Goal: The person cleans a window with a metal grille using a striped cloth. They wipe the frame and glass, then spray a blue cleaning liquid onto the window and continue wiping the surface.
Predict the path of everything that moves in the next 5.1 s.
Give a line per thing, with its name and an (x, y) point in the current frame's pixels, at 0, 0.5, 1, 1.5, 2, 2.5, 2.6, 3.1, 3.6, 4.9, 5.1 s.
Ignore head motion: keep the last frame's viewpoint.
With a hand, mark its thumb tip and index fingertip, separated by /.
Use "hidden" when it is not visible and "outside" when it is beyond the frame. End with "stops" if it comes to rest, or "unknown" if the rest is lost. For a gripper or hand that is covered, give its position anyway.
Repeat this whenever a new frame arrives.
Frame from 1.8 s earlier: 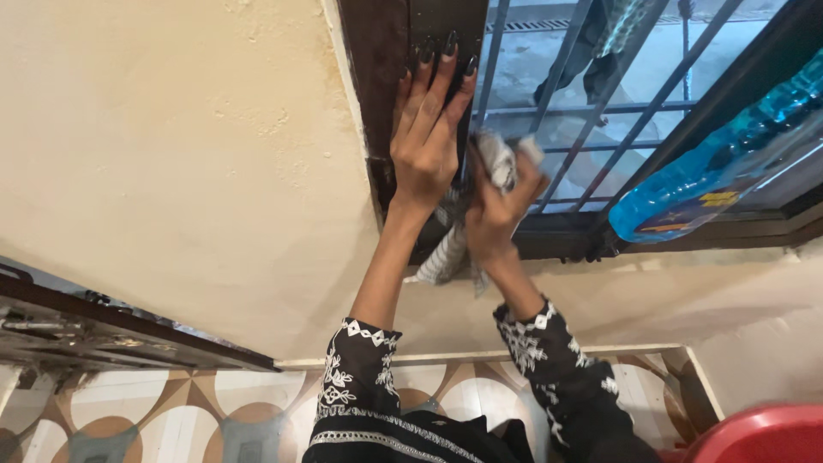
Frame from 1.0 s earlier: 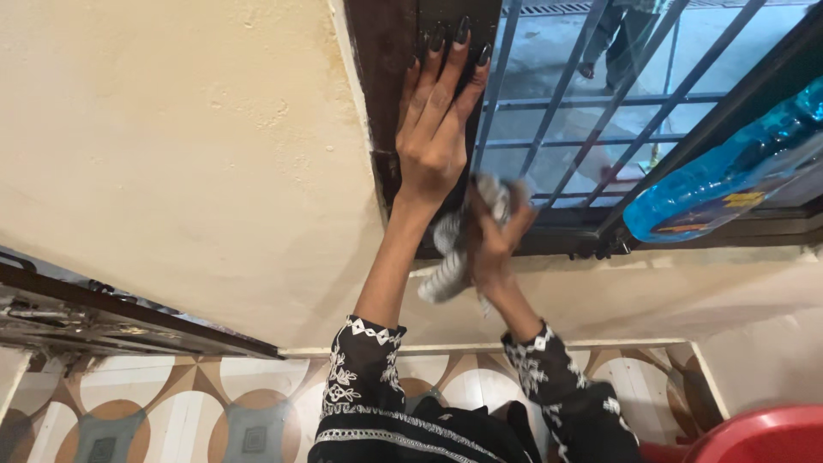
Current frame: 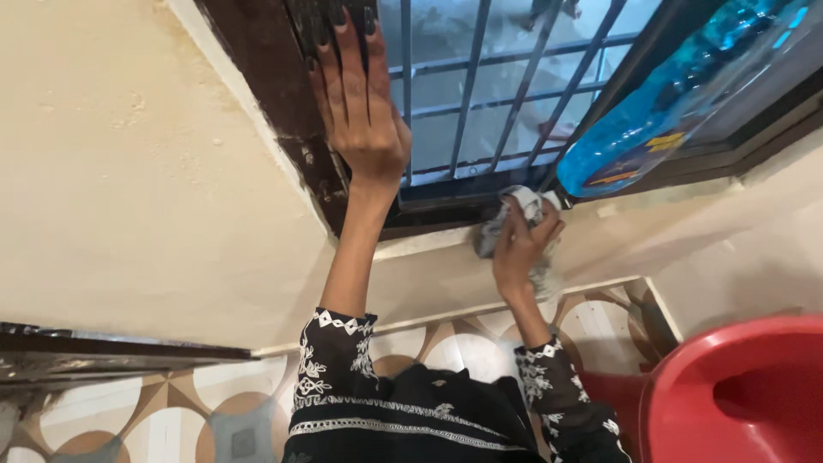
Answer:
striped white cloth: (514, 225) (409, 238) (464, 236) (452, 232) (409, 233) (485, 213) (481, 235) (433, 237) (446, 235) (418, 238) (499, 224)
left hand: (368, 82)/(372, 36) (366, 85)/(365, 42) (380, 87)/(376, 63) (371, 81)/(367, 54) (388, 84)/(385, 57) (368, 86)/(366, 50) (376, 90)/(372, 53) (362, 81)/(360, 44) (387, 80)/(369, 45) (373, 73)/(361, 36) (375, 76)/(363, 37)
right hand: (507, 221)/(504, 201) (420, 231)/(415, 208) (445, 223)/(445, 204) (465, 212)/(467, 196) (412, 221)/(414, 204) (485, 213)/(487, 197) (457, 224)/(463, 205) (449, 214)/(461, 194) (422, 222)/(432, 211) (438, 215)/(440, 195) (502, 208)/(510, 190)

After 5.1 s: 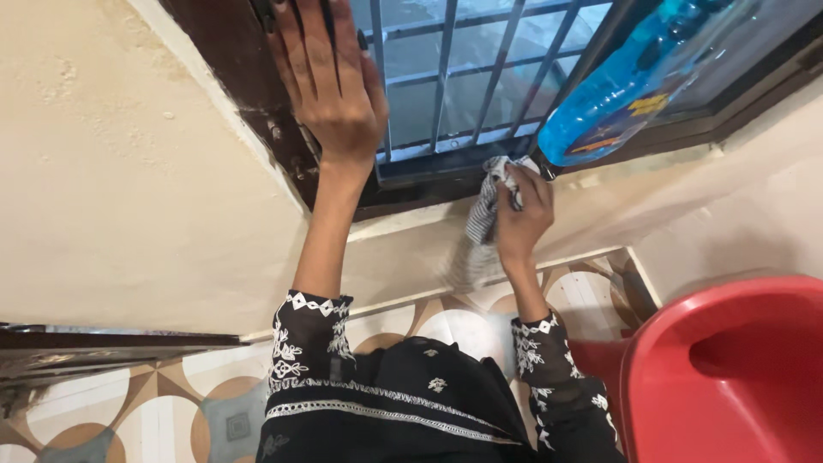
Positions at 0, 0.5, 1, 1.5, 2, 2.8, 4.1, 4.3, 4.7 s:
striped white cloth: (491, 206) (388, 222) (493, 193) (386, 222) (499, 211) (487, 208) (478, 135) (493, 98) (459, 210)
left hand: (353, 45)/outside (366, 51)/(350, 0) (359, 44)/outside (356, 49)/outside (363, 66)/(358, 18) (354, 53)/(345, 3) (350, 58)/outside (353, 59)/outside (374, 65)/(365, 14)
right hand: (495, 188)/(503, 169) (394, 207)/(398, 185) (496, 185)/(505, 167) (399, 203)/(401, 179) (491, 198)/(499, 178) (492, 189)/(494, 168) (505, 100)/(511, 71) (528, 62)/(536, 21) (473, 185)/(462, 174)

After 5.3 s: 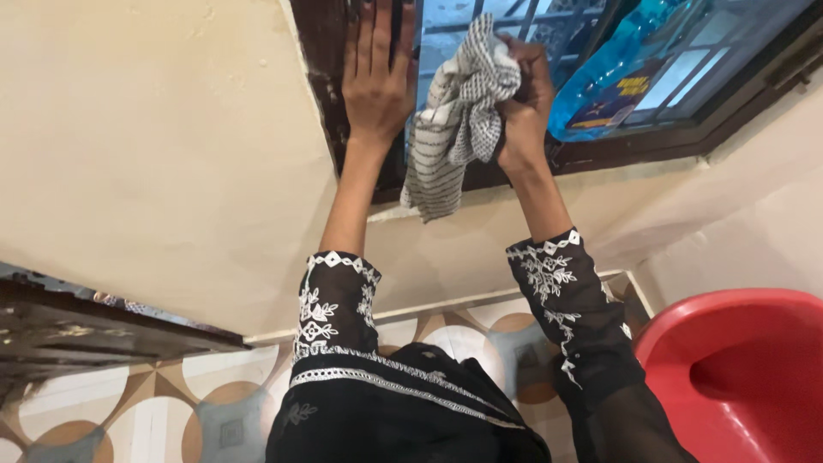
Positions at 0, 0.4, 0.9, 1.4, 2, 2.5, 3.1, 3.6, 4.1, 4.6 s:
striped white cloth: (459, 113) (465, 142) (426, 155) (432, 158) (462, 204) (415, 192) (459, 173) (437, 147) (460, 57) outside
left hand: (409, 50)/(414, 8) (433, 140)/(427, 136) (429, 100)/(418, 97) (374, 140)/(392, 116) (417, 226)/(443, 147) (386, 164)/(368, 148) (426, 185)/(433, 141) (368, 149)/(364, 109) (472, 95)/(487, 42) outside
right hand: (484, 86)/(508, 57) (489, 129)/(508, 95) (448, 140)/(454, 103) (479, 133)/(467, 113) (486, 140)/(456, 114) (526, 168)/(483, 151) (522, 133)/(516, 118) (506, 137)/(501, 117) (538, 72)/(577, 18) unknown

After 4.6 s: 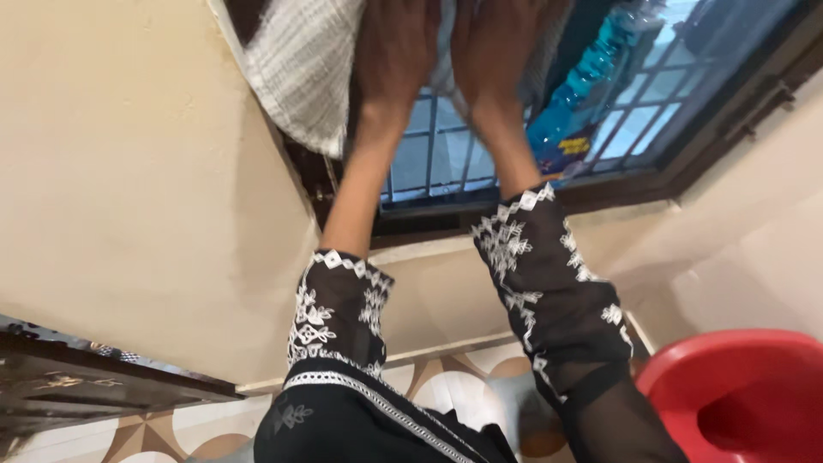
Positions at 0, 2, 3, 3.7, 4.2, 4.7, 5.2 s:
striped white cloth: (405, 45) (434, 58) (435, 198) (431, 208) (432, 66) (441, 136) (443, 196)
left hand: (428, 31)/outside (429, 7)/outside (443, 198)/(441, 175) (439, 212)/(422, 178) (419, 9)/outside (457, 139)/(452, 101) (453, 195)/(450, 168)

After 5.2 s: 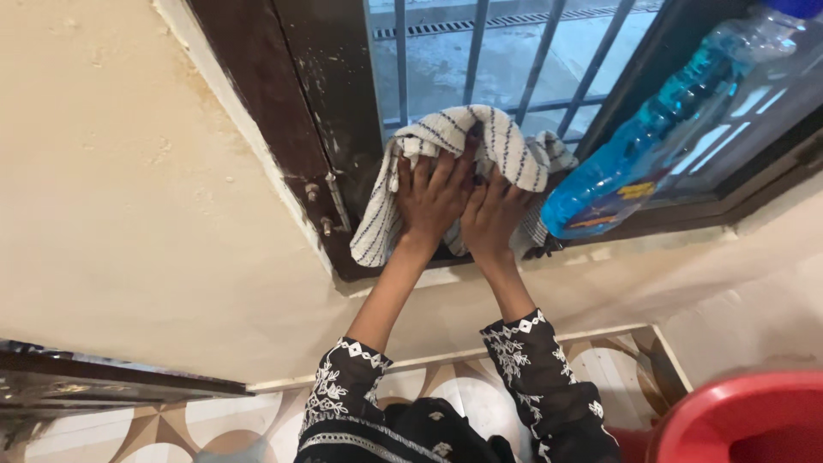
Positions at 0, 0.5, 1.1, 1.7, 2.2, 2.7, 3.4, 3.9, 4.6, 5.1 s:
striped white cloth: (460, 174) (458, 198) (431, 213) (475, 104) (476, 133) (464, 182) (443, 203) (459, 101) (424, 167) (421, 197)
left hand: (471, 173)/(470, 142) (456, 206)/(459, 181) (394, 156)/(377, 143) (454, 68)/(452, 18) (458, 130)/(452, 85) (463, 171)/(457, 138) (443, 207)/(449, 171) (492, 40)/outside (448, 145)/(441, 95) (426, 157)/(418, 115)
right hand: (479, 184)/(501, 155) (472, 228)/(490, 184) (493, 202)/(496, 172) (480, 56)/(522, 9) (480, 125)/(520, 77) (474, 168)/(508, 135) (446, 222)/(465, 186) (500, 70)/(547, 20) (453, 158)/(469, 136) (474, 224)/(474, 197)

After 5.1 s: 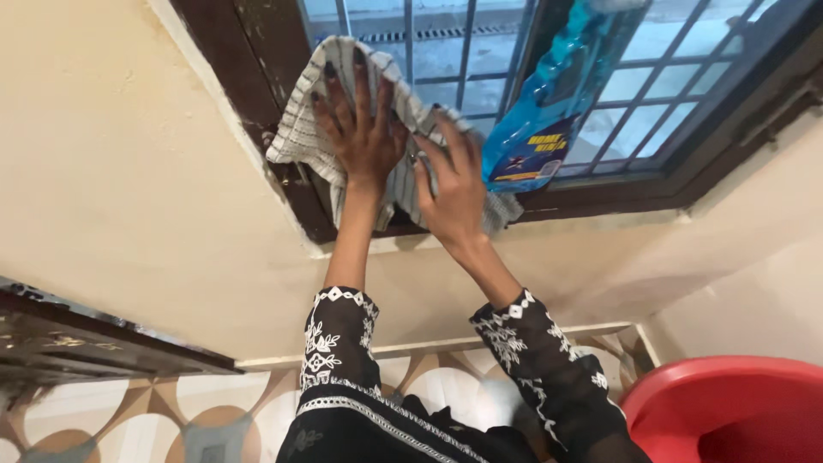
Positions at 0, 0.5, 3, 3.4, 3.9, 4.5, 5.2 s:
striped white cloth: (383, 139) (368, 118) (444, 150) (297, 216) (75, 214) (173, 245) (154, 273)
blue spray bottle: (559, 96) (530, 94) (550, 165) (514, 251) (422, 285) (371, 249) (376, 286)
dark-framed glass window sash: (411, 90) (411, 90) (378, 133) (347, 117) (243, 171) (260, 154) (213, 172)
left hand: (393, 111)/(384, 72) (399, 83)/(368, 37) (404, 133)/(396, 105) (297, 132)/(285, 109) (189, 164)/(170, 145) (147, 210)/(128, 197) (121, 244)/(98, 235)
right hand: (424, 160)/(421, 134) (552, 42)/(601, 8) (557, 98)/(637, 80) (509, 237)/(545, 206) (399, 278)/(432, 234) (353, 248)/(366, 202) (355, 279)/(341, 240)

